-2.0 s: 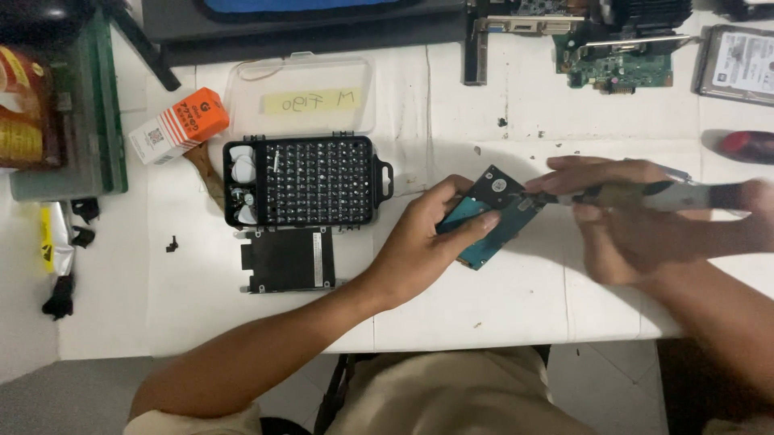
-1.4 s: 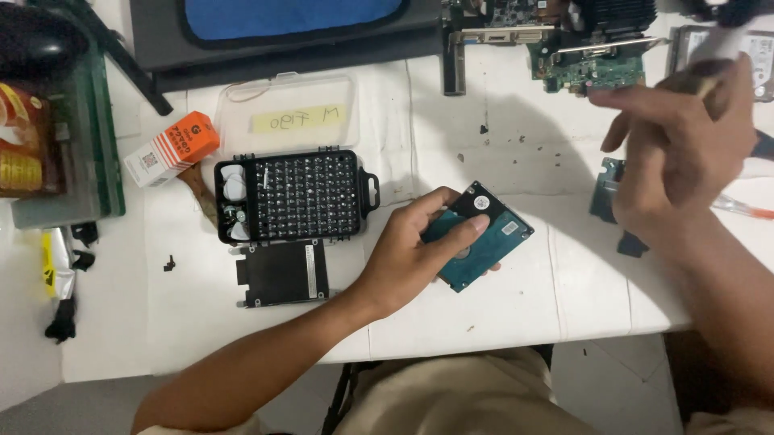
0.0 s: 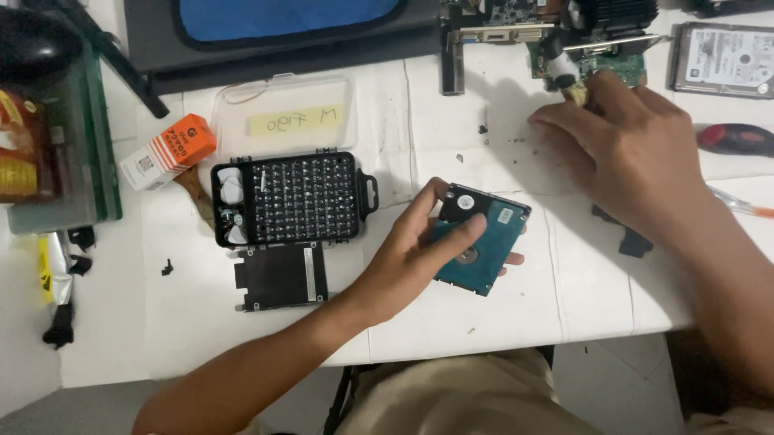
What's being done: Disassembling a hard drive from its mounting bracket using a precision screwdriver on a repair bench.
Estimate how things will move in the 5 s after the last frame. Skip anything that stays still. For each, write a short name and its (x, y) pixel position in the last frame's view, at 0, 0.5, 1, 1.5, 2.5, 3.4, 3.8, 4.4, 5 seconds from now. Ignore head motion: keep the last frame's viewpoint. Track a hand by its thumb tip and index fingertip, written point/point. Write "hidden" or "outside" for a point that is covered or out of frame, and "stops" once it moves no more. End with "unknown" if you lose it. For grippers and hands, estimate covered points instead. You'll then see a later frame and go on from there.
2.5-inch hard drive with white label and teal underside: (478, 238) (465, 218) (469, 228) (470, 231) (474, 228) (469, 234) (469, 234) stops
white and black precision screwdriver: (571, 85) (592, 84) (552, 106) (546, 101) (591, 84) (555, 139) (562, 134) (553, 133) (551, 139)
left hand: (478, 220)/(459, 222) (424, 174)/(493, 168) (426, 179)/(497, 166) (431, 183)/(502, 168) (473, 220)/(450, 195) (472, 229)/(449, 203) (473, 231)/(450, 205) (470, 227)/(446, 202) (468, 226)/(444, 203)
right hand: (542, 122)/(548, 112) (572, 131)/(565, 114) (535, 144)/(530, 133) (527, 142)/(533, 124) (543, 150)/(546, 134) (507, 196)/(511, 179) (506, 192)/(514, 177) (503, 189)/(504, 173) (497, 193)/(503, 173)

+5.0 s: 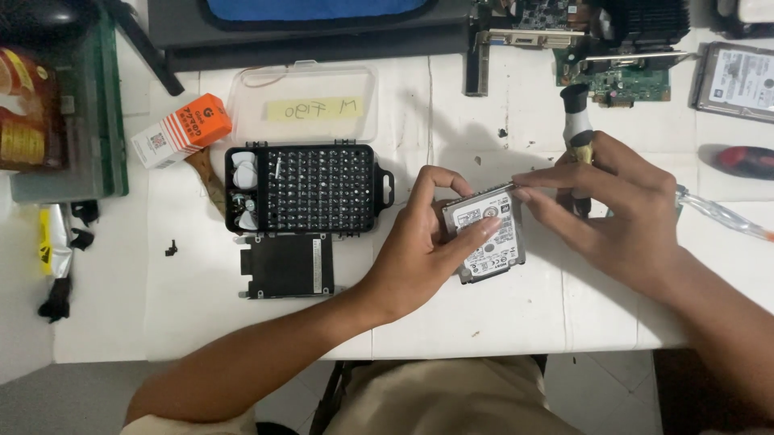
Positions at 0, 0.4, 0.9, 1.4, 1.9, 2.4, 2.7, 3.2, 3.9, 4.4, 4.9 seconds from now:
2.5-inch hard drive with white label and teal underside: (485, 234) (484, 233) (489, 239) (487, 242) (481, 255) (473, 254) (465, 254) (457, 259) (453, 260) (451, 270) (449, 270)
white and black precision screwdriver: (580, 147) (582, 142) (563, 140) (570, 135) (586, 143) (562, 146) (569, 147) (564, 161) (575, 175) (552, 178) (573, 189)
left hand: (491, 228)/(467, 203) (494, 231)/(469, 205) (499, 239)/(475, 210) (497, 240)/(472, 212) (489, 235)/(470, 206) (485, 235)/(471, 205) (480, 231)/(468, 202) (479, 235)/(476, 209) (477, 238)/(478, 214) (480, 251)/(483, 228) (478, 250)/(488, 229)
right hand: (520, 197)/(528, 178) (524, 201)/(526, 181) (539, 200)/(532, 192) (535, 203)/(529, 184) (536, 207)/(532, 191) (530, 213)/(522, 200) (536, 217)/(524, 197) (535, 223)/(521, 208) (531, 231)/(519, 213) (537, 257)/(523, 239) (536, 256)/(525, 237)

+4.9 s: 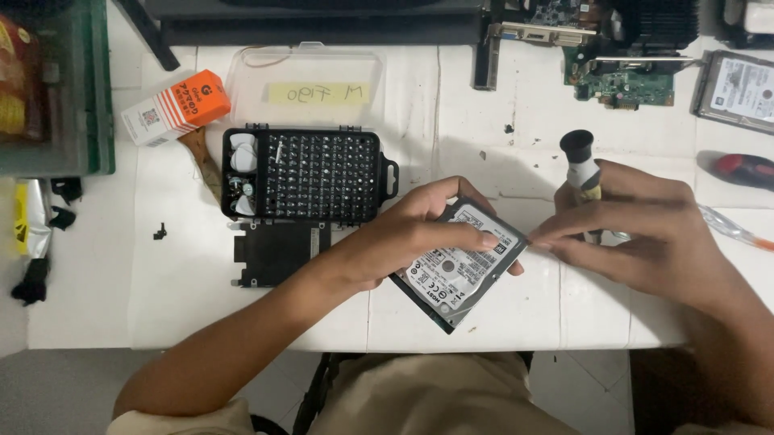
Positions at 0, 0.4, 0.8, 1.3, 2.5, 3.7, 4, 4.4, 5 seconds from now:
2.5-inch hard drive with white label and teal underside: (458, 263) (458, 263) (455, 264) (454, 265) (453, 265) (490, 285) (494, 287) (491, 283) (487, 282)
white and black precision screwdriver: (587, 186) (571, 173) (563, 177) (558, 176) (574, 179) (692, 178) (667, 173) stops
left hand: (491, 244)/(498, 223) (490, 242)/(495, 219) (492, 245)/(490, 226) (488, 245)/(496, 224) (487, 244)/(500, 223) (520, 252)/(525, 251) (520, 264)/(522, 249) (522, 259)/(520, 250) (520, 259)/(504, 257)
right hand: (545, 252)/(536, 233) (544, 254)/(532, 236) (540, 259)/(529, 241) (542, 261)/(526, 242) (546, 265)/(530, 237) (626, 159)/(637, 145) (592, 169)/(590, 162) (592, 169)/(601, 157) (600, 176)/(603, 155)

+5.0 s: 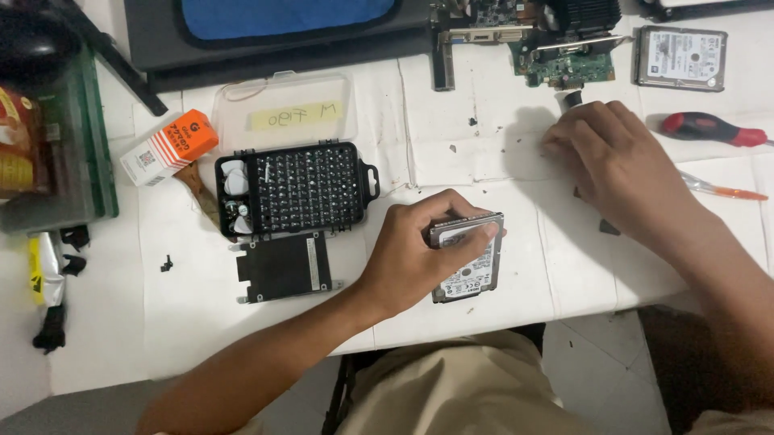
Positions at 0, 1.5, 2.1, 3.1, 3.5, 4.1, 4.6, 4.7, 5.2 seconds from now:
white and black precision screwdriver: (580, 121) (580, 121) (580, 121) (580, 121) (580, 121) (580, 121) (580, 121) (586, 152) (633, 115)
left hand: (491, 231)/(479, 234) (490, 232)/(476, 228) (492, 244)/(479, 235) (499, 251)/(489, 235) (498, 239)/(493, 231) (487, 221)/(489, 217) (480, 213)/(487, 213) (479, 212)/(486, 212) (477, 207)/(493, 200)
right hand: (558, 153)/(556, 134) (538, 199)/(536, 190) (509, 229)/(517, 218) (518, 242)/(511, 221) (513, 230)/(512, 236) (558, 202)/(546, 200) (597, 166)/(630, 171) (586, 169)/(626, 167) (647, 154)/(616, 149)

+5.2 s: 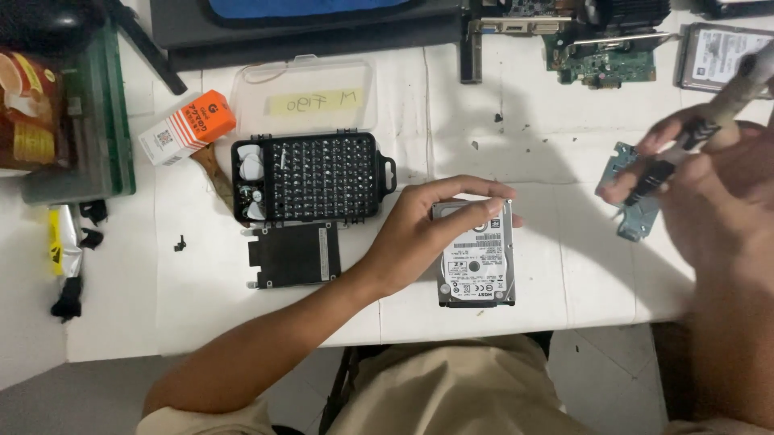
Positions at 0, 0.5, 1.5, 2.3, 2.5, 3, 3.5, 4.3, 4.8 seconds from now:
white and black precision screwdriver: (701, 127) (669, 184) (645, 193) (622, 176) (616, 197) (627, 188) (618, 207) (626, 204) (641, 200)
left hand: (496, 208)/(513, 202) (503, 215)/(522, 208) (505, 219)/(520, 214) (506, 220)/(516, 209) (510, 223)/(521, 215) (506, 217)/(517, 208) (499, 215)/(514, 204) (507, 221)/(518, 211) (506, 219)/(523, 209)
right hand: (686, 162)/(651, 155) (603, 221)/(618, 170) (570, 221)/(556, 207) (665, 215)/(519, 208) (676, 217)/(611, 228) (707, 188)/(665, 201) (563, 219)/(554, 200) (569, 226)/(560, 203) (680, 206)/(591, 207)

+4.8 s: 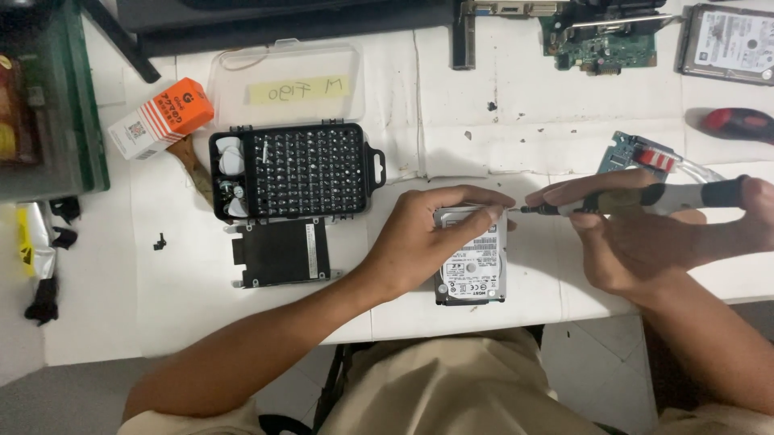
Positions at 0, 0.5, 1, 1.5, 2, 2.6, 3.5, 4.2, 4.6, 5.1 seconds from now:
white and black precision screwdriver: (635, 199) (623, 207) (603, 233) (580, 234) (590, 229) (591, 227) (598, 219) (590, 219) (602, 218) (630, 186)
right hand: (673, 199)/(582, 200) (585, 212)/(538, 201) (586, 238)/(539, 218) (520, 245)/(580, 216) (599, 243)/(568, 218) (563, 225)/(548, 219) (586, 223)/(613, 206) (526, 236)/(659, 226) (563, 210)/(671, 218) (572, 182)/(675, 198)

